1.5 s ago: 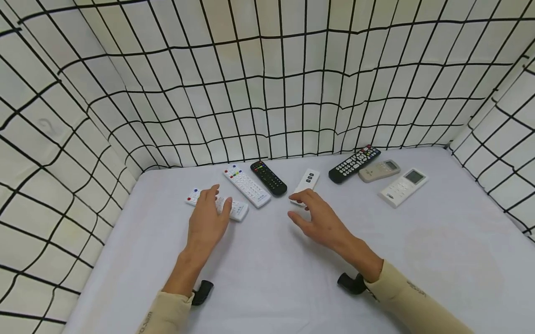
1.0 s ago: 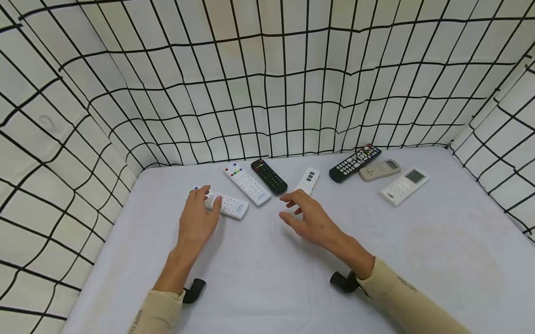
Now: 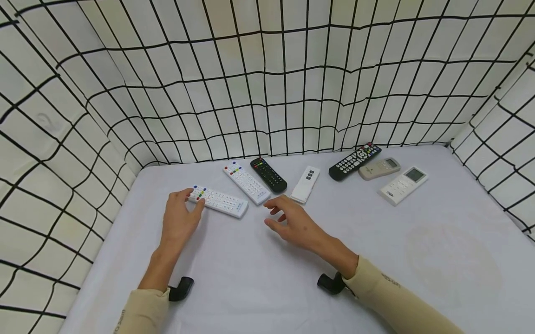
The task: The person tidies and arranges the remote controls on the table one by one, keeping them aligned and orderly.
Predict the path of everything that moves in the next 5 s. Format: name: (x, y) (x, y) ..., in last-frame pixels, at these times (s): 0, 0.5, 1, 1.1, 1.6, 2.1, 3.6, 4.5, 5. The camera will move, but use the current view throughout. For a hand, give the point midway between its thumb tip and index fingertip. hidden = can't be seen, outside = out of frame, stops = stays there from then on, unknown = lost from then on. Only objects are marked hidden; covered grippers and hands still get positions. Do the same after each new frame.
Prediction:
white remote with colored buttons: (218, 202) (218, 202) (218, 202) (218, 202) (218, 202) (218, 202) (220, 206) (219, 212) (217, 215)
right hand: (256, 214) (252, 215) (246, 217) (244, 216) (239, 216) (237, 213) (233, 216) (223, 228) (220, 232)

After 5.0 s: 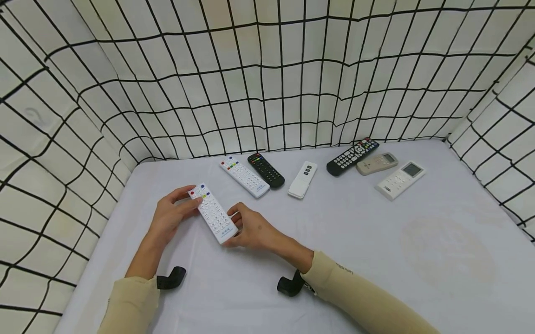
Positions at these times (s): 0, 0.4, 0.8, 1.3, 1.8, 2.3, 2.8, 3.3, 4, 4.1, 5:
white remote with colored buttons: (213, 212) (211, 215) (211, 215) (210, 217) (207, 219) (205, 220) stops
right hand: (217, 229) (213, 231) (212, 233) (209, 234) (206, 235) stops

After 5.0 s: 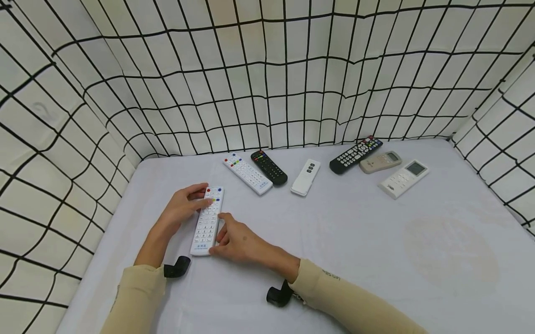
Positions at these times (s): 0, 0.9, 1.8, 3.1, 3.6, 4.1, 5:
left hand: (200, 193) (198, 182) (208, 178) (218, 173) (217, 170) (220, 169) (220, 164)
right hand: (205, 231) (223, 219) (244, 201) (258, 193) stops

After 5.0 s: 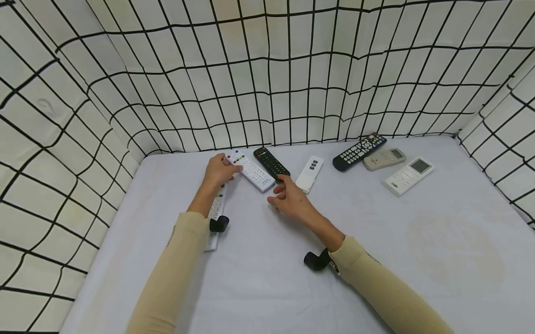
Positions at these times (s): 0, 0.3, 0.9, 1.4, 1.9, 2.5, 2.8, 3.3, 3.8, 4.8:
white remote with colored buttons: (251, 171) (251, 171) (254, 173) (254, 174) (255, 173) (254, 175) (254, 177) (253, 183) (251, 187) (247, 200)
left hand: (222, 161) (222, 160) (227, 162) (229, 163) (228, 163) (227, 163) (229, 163) (232, 164) (232, 167) (234, 178)
right hand: (263, 187) (262, 187) (261, 189) (262, 189) (262, 188) (260, 192) (259, 196) (253, 201) (250, 208) (242, 218)

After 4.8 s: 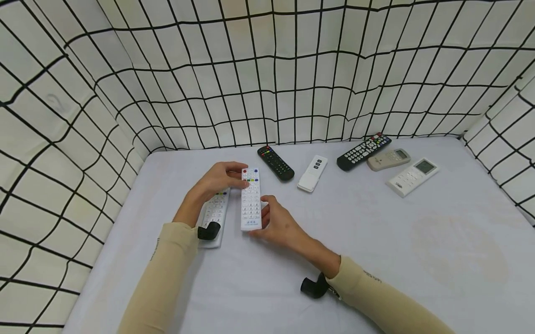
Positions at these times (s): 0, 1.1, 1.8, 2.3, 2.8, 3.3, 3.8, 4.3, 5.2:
white remote with colored buttons: (251, 199) (249, 210) stops
left hand: (238, 176) (239, 185) (239, 186) (238, 185) (239, 181) (242, 163) (244, 161) (244, 159) (247, 158)
right hand: (246, 216) (244, 225) (244, 226) (244, 226) (252, 211) (268, 193) (273, 190) (275, 188) (278, 180)

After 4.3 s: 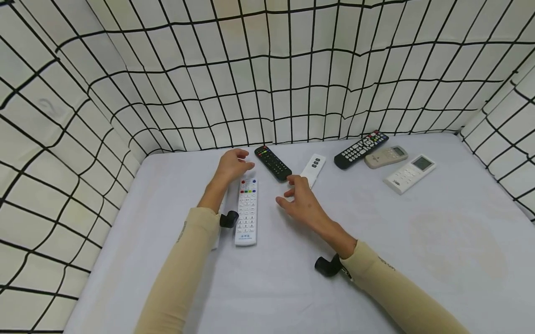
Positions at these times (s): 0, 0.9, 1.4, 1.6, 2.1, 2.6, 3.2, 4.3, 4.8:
short black remote: (273, 163) (273, 163) (273, 163) (274, 162) (273, 168) (273, 170) (275, 171) (277, 188) (276, 192)
left hand: (241, 159) (244, 158) (246, 155) (249, 156) (248, 157) (249, 158) (252, 160) (263, 169) (263, 173)
right hand: (272, 188) (275, 180) (276, 178) (276, 177) (276, 179) (276, 180) (277, 183) (270, 202) (269, 205)

